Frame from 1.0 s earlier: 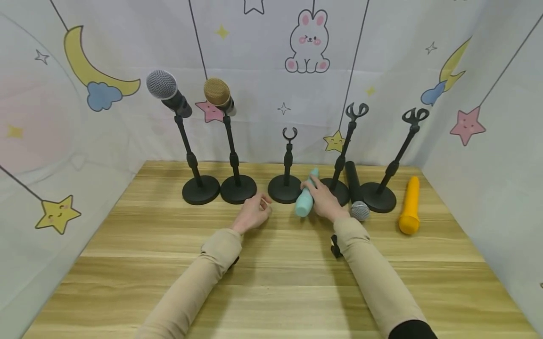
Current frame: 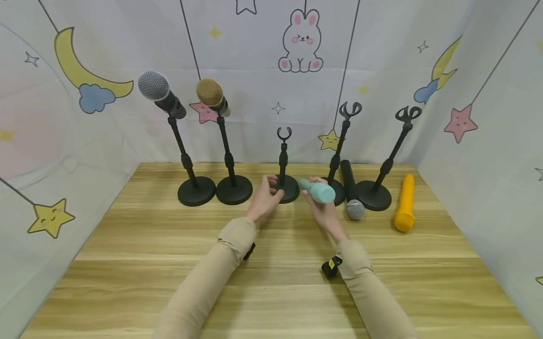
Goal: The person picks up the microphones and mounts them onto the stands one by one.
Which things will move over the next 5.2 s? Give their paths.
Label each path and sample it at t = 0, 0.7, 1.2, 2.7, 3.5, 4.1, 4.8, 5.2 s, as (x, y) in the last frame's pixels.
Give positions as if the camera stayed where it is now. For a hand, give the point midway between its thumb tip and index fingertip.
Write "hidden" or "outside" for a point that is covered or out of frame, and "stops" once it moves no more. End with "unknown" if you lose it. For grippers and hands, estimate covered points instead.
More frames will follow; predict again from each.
teal microphone: (318, 190) (324, 193) (333, 188) (334, 177) (308, 162) (295, 164) stops
black microphone stand with small clip: (283, 172) (283, 172) (285, 177) (287, 209) stops
left hand: (275, 183) (281, 162) (285, 162) (291, 197) stops
right hand: (302, 186) (306, 189) (314, 185) (312, 172) (286, 156) (271, 161) (277, 155) (277, 155)

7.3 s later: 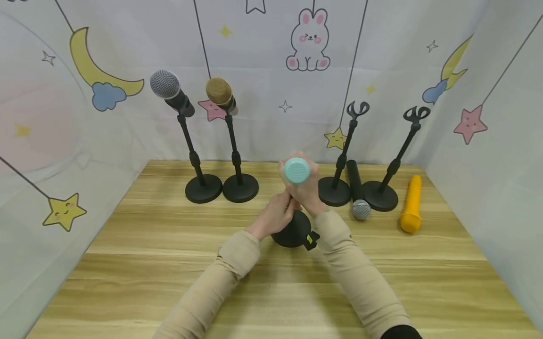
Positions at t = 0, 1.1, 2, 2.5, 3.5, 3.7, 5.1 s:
left hand: (295, 197) (296, 212) (294, 219) (295, 211) (295, 218) stops
right hand: (278, 164) (281, 185) (280, 191) (280, 188) (271, 190) (275, 189) (284, 186)

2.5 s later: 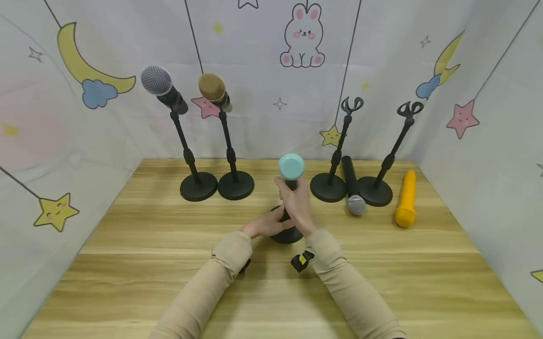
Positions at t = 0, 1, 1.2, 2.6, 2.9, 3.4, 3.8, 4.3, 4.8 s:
teal microphone: (291, 167) (291, 167) (291, 167) (291, 167) (291, 167) (295, 156) (296, 154) (301, 132) (301, 128)
black microphone stand with small clip: (288, 209) (289, 209) (288, 209) (288, 210) (287, 210) (288, 205) (288, 204) (290, 197) (290, 196)
left hand: (291, 208) (290, 215) (291, 214) (293, 214) (292, 215) (291, 218) (290, 217) (290, 219) (292, 206)
right hand: (275, 185) (266, 187) (270, 187) (279, 183) (279, 183) (280, 176) (280, 173) (282, 159) (282, 156)

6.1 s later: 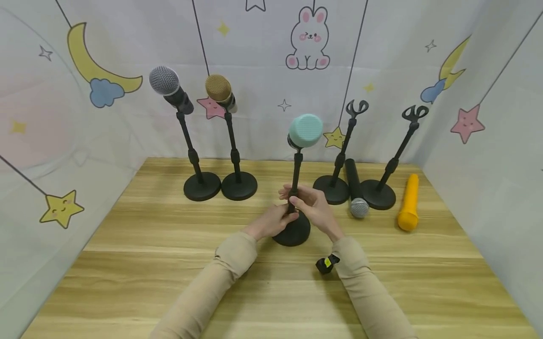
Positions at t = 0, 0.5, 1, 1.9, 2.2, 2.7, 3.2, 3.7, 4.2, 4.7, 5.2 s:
teal microphone: (305, 132) (305, 132) (305, 132) (305, 132) (305, 132) (305, 132) (305, 132) (288, 122) (274, 104) (278, 99) (277, 96)
black microphone stand with small clip: (294, 198) (293, 198) (293, 198) (293, 198) (294, 198) (294, 198) (293, 198) (284, 186) (274, 169) (276, 162) (276, 160)
left hand: (293, 215) (293, 213) (293, 216) (293, 216) (294, 215) (291, 215) (292, 213) (284, 203) (275, 185) (278, 178) (277, 174)
right hand: (283, 192) (281, 193) (283, 193) (283, 193) (282, 194) (283, 192) (283, 192) (294, 195) (301, 200) (302, 202) (308, 201)

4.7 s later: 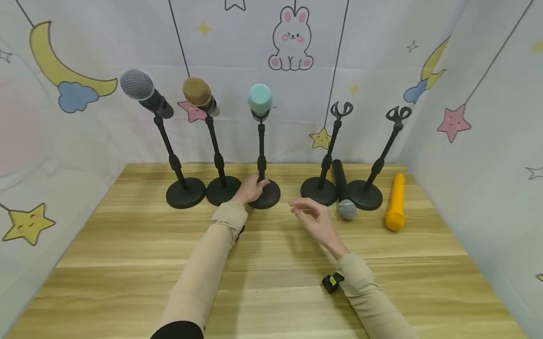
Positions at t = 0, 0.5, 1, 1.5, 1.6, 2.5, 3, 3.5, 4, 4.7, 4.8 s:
black microphone with silver mesh head: (342, 189) (342, 189) (342, 189) (342, 189) (342, 189) (343, 192) (348, 189) (353, 189) (358, 193) (363, 191) (363, 190)
black microphone stand with wide clip: (327, 162) (327, 162) (327, 162) (327, 162) (327, 162) (327, 162) (327, 162) (327, 162) (328, 162) (318, 176) (315, 181)
left hand: (264, 181) (263, 178) (259, 184) (267, 200) (268, 202) (274, 209) (294, 194) (315, 165) (327, 156) (319, 175) (316, 179)
right hand: (288, 207) (294, 206) (316, 191) (330, 189) (330, 190) (332, 194) (340, 182) (351, 186) stops

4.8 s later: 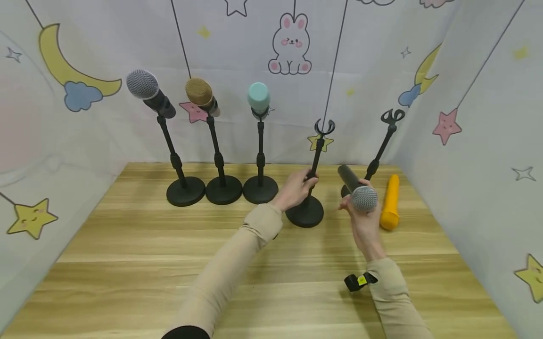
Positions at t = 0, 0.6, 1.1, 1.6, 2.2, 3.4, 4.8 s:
black microphone with silver mesh head: (357, 188) (354, 182) (349, 160) (328, 131) (310, 118) (304, 133) (300, 144)
black microphone stand with wide clip: (311, 180) (288, 197) stops
left hand: (313, 178) (290, 197) stops
right hand: (346, 189) (342, 181) (341, 156) (317, 129) (297, 119) (284, 124) (277, 134)

